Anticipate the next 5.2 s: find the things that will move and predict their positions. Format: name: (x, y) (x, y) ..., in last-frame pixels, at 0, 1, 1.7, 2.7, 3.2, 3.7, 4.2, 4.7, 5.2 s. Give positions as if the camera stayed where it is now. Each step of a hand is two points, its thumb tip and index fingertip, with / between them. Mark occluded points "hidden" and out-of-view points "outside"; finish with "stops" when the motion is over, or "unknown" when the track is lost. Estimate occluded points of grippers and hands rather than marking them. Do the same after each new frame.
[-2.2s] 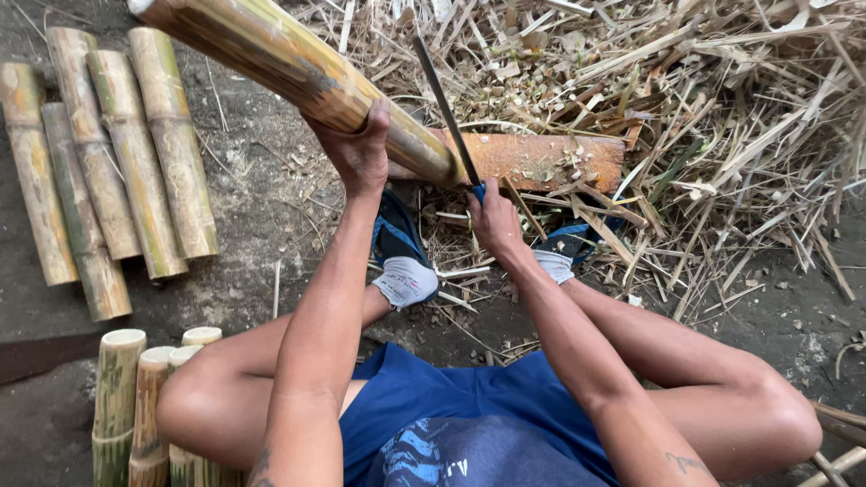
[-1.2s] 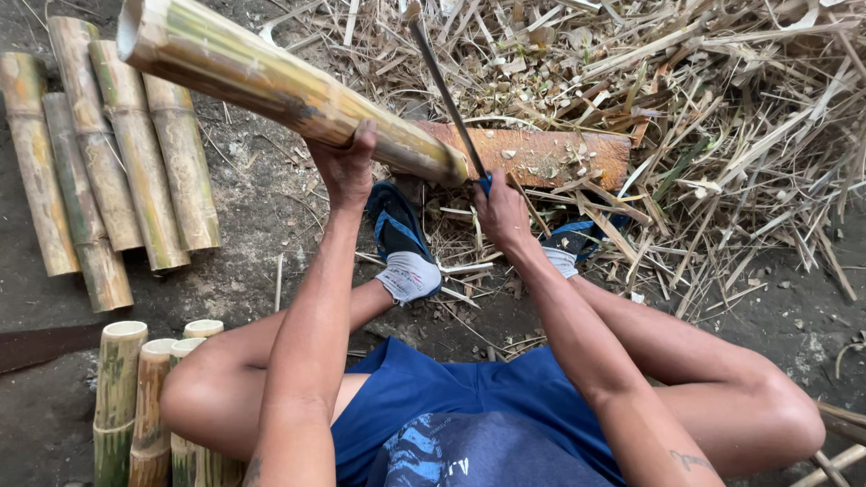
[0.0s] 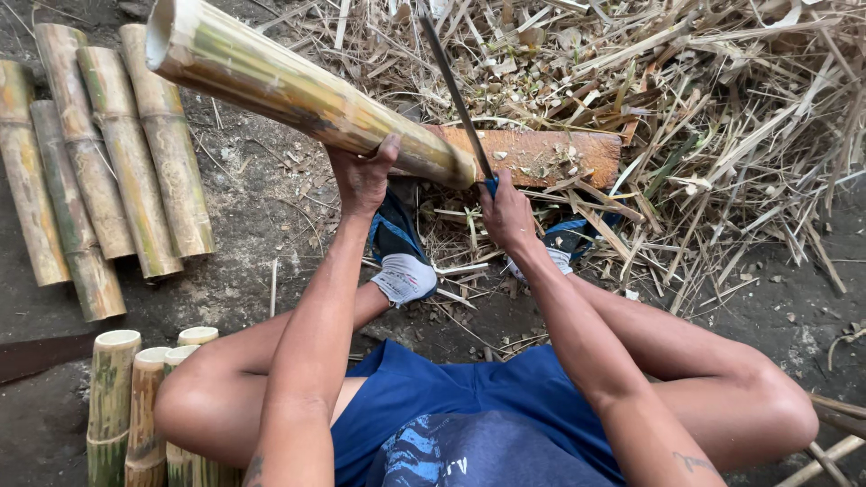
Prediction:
machete with blue handle: (459, 106) (454, 121) (469, 93) (466, 139) (448, 108) (463, 92) (461, 106) (462, 143) (470, 102)
shaved bamboo tube: (322, 106) (309, 100) (306, 103) (306, 110) (308, 99) (306, 110) (302, 113) (311, 108) (306, 115)
left hand: (394, 144)/(346, 110) (385, 135)/(310, 102) (379, 141)/(341, 106) (367, 138)/(289, 104) (377, 129)/(294, 97) (370, 140)/(318, 101) (363, 144)/(313, 105) (385, 142)/(293, 108) (385, 143)/(312, 120)
right hand: (486, 188)/(497, 181) (476, 189)/(484, 187) (484, 183)/(496, 176) (480, 206)/(493, 199) (468, 176)/(480, 175) (482, 179)/(488, 179) (478, 182)/(491, 177) (475, 207)/(491, 201) (479, 176)/(488, 172)

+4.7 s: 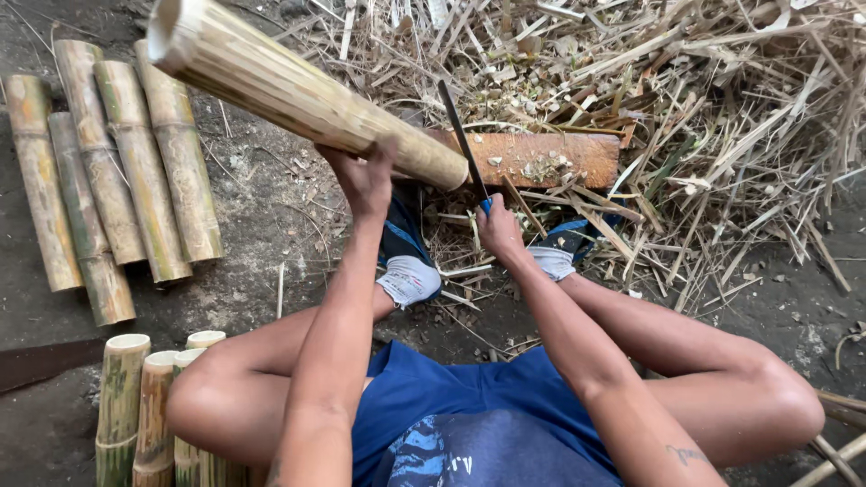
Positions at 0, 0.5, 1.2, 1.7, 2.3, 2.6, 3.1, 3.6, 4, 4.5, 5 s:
machete with blue handle: (464, 146) (472, 105) (468, 105) (463, 118) (467, 142) (474, 102) (464, 99) (479, 94) (453, 97) (452, 135) (450, 121)
shaved bamboo tube: (319, 108) (314, 116) (321, 107) (310, 110) (303, 117) (303, 109) (302, 113) (305, 109) (294, 110) (319, 88) (302, 101)
left hand: (390, 141)/(302, 109) (391, 143)/(320, 121) (397, 146)/(353, 110) (387, 148)/(345, 114) (381, 142)/(297, 122) (386, 137)/(302, 119) (384, 135)/(301, 122) (383, 144)/(316, 114) (375, 147)/(326, 115) (396, 131)/(321, 108) (391, 137)/(320, 108)
right hand: (477, 209)/(493, 203) (481, 177)/(490, 172) (485, 184)/(493, 184) (481, 188)/(492, 187) (479, 203)/(490, 198) (481, 184)/(493, 176) (478, 182)/(487, 175) (483, 183)/(496, 174) (477, 187)/(488, 175) (473, 203)/(488, 199) (474, 190)/(483, 183)

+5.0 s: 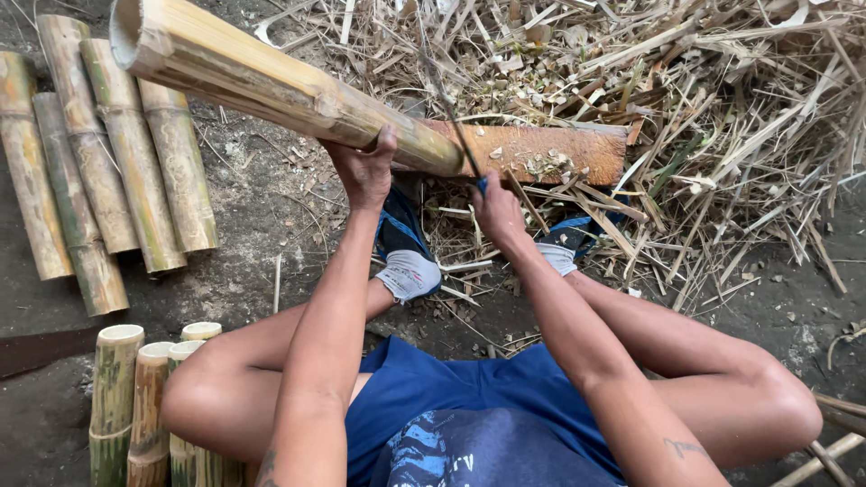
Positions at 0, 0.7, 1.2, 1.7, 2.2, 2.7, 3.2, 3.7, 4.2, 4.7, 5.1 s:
machete with blue handle: (453, 119) (463, 126) (453, 135) (473, 165) (472, 162) (483, 103) (459, 107) (471, 103) (453, 118) (472, 109) (461, 130)
shaved bamboo tube: (303, 100) (313, 101) (314, 100) (332, 111) (344, 102) (329, 94) (330, 87) (320, 91) (325, 88) (323, 95) (322, 98)
left hand: (394, 137)/(321, 107) (397, 139)/(329, 106) (394, 144)/(338, 105) (398, 137)/(334, 106) (406, 136)/(327, 99) (396, 125)/(328, 92) (403, 128)/(330, 91) (390, 126)/(334, 89) (395, 131)/(340, 87) (392, 137)/(365, 101) (389, 140)/(361, 105)
right hand: (477, 190)/(486, 182) (479, 189)/(493, 183) (481, 196)/(494, 186) (485, 224)/(496, 222) (482, 226)/(494, 221) (494, 193)/(506, 184) (479, 178)/(490, 174) (483, 174)/(497, 173) (478, 186)/(489, 179) (487, 180)/(497, 183) (483, 192)/(490, 193)

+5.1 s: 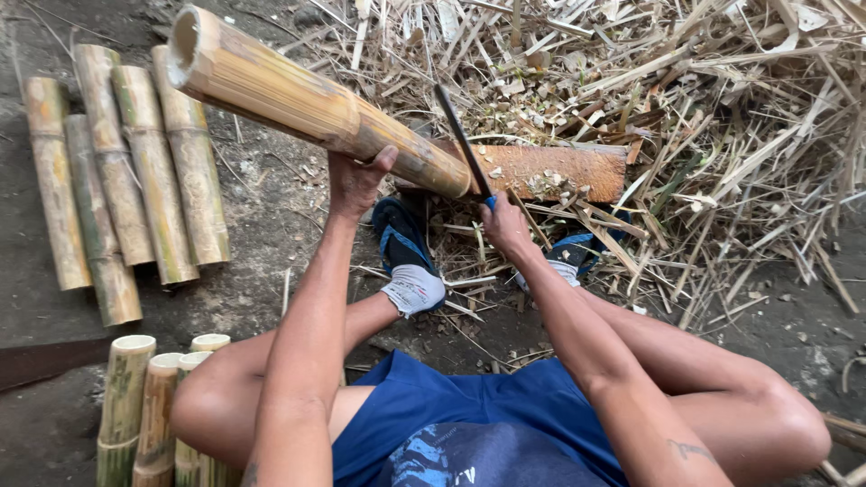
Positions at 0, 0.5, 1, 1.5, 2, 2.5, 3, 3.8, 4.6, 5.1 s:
machete with blue handle: (465, 146) (467, 153) (490, 108) (471, 112) (488, 109) (472, 117) (475, 146) (471, 123) (462, 124) (474, 150)
shaved bamboo tube: (332, 115) (325, 131) (329, 127) (318, 132) (332, 129) (331, 130) (328, 129) (322, 127) (323, 130) (307, 148)
left hand: (395, 154)/(369, 121) (386, 164)/(328, 128) (398, 151)/(337, 127) (389, 154)/(324, 133) (398, 160)/(347, 128) (395, 160)/(350, 128) (399, 155)/(325, 129) (399, 152)/(326, 131) (395, 163)/(346, 132) (380, 165)/(314, 137)
right hand: (486, 206)/(493, 207) (484, 212)/(495, 203) (493, 197)/(502, 187) (487, 203)/(498, 198) (490, 191)/(501, 186) (487, 201)/(499, 197) (486, 215)/(497, 211) (480, 196)/(491, 192) (483, 200)/(495, 197) (485, 216)/(497, 208)

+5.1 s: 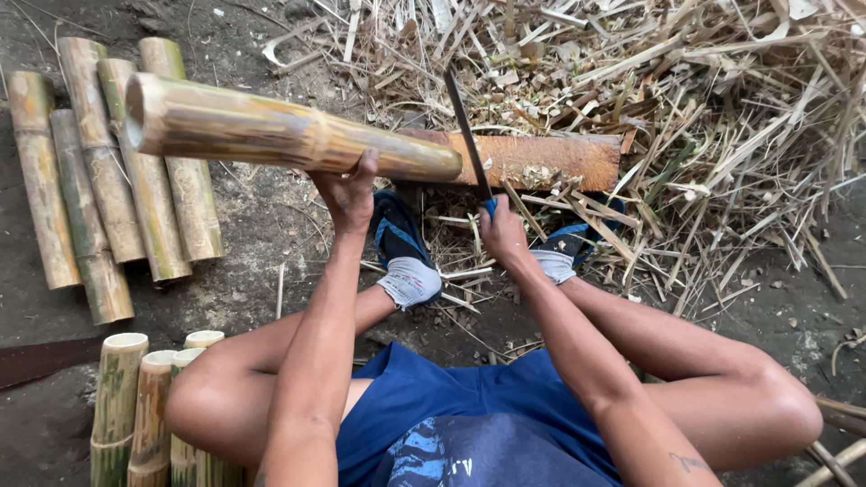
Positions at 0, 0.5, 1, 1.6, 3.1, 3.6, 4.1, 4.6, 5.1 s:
machete with blue handle: (470, 141) (454, 119) (475, 123) (464, 119) (120, 307) (109, 374) (160, 258) (212, 186) (402, 126)
shaved bamboo tube: (300, 138) (316, 114) (313, 125) (308, 123) (97, 473) outside (135, 453) stops
pale bamboo tube: (187, 165) (187, 165) (187, 165) (187, 165) (187, 165) (187, 165) (184, 150) (113, 143) (228, 120)
left hand: (375, 154)/(308, 127) (396, 150)/(332, 119) (388, 156)/(349, 124) (385, 160)/(364, 129) (164, 423)/(102, 401) (170, 410)/(144, 398) (226, 247)/(212, 248) (93, 192)/(86, 205) (110, 133)/(68, 157)
right hand: (481, 206)/(493, 199) (472, 183)/(484, 184) (483, 187)/(495, 186) (481, 189)/(494, 187) (218, 304)/(208, 279) (174, 356)/(163, 332) (231, 269)/(233, 246) (284, 231)/(300, 218) (445, 221)/(452, 203)

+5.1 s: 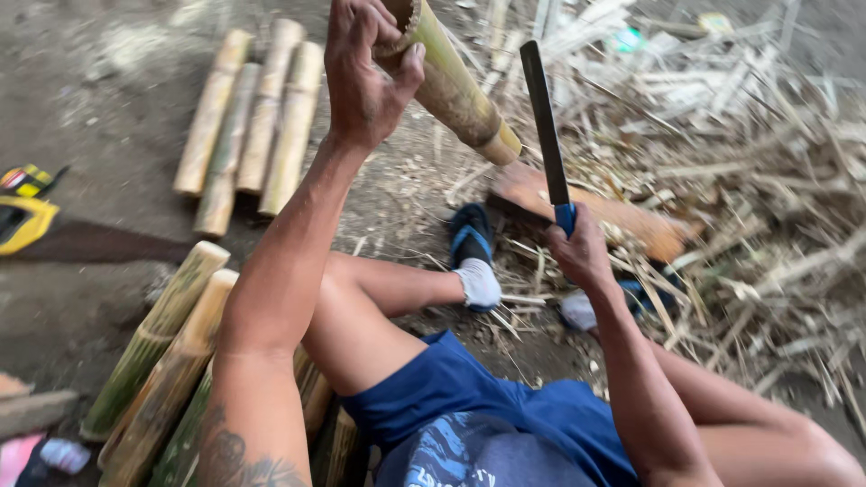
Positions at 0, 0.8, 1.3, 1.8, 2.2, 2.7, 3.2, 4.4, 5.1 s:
machete with blue handle: (549, 138) (578, 148) (692, 144) (596, 134) (590, 122) (604, 102) (639, 111) (600, 172) (566, 229)
pale bamboo tube: (449, 81) (557, 153) (548, 143) (549, 144) (545, 141) (575, 136) (569, 136) (528, 161) (531, 141)
left hand: (413, 46)/(385, 50) (585, 173)/(556, 103) (577, 154)/(544, 78) (578, 156)/(546, 77) (583, 147)/(524, 83) (627, 150)/(569, 78) (610, 149)/(561, 84) (536, 181)/(499, 122) (555, 155)/(500, 92)
right hand: (555, 224)/(564, 211) (580, 225)/(585, 229) (626, 214)/(637, 207) (583, 221)/(592, 217) (582, 227)/(588, 226) (594, 204)/(602, 199) (612, 202)/(623, 198) (578, 242)/(593, 237) (555, 288)/(568, 286)

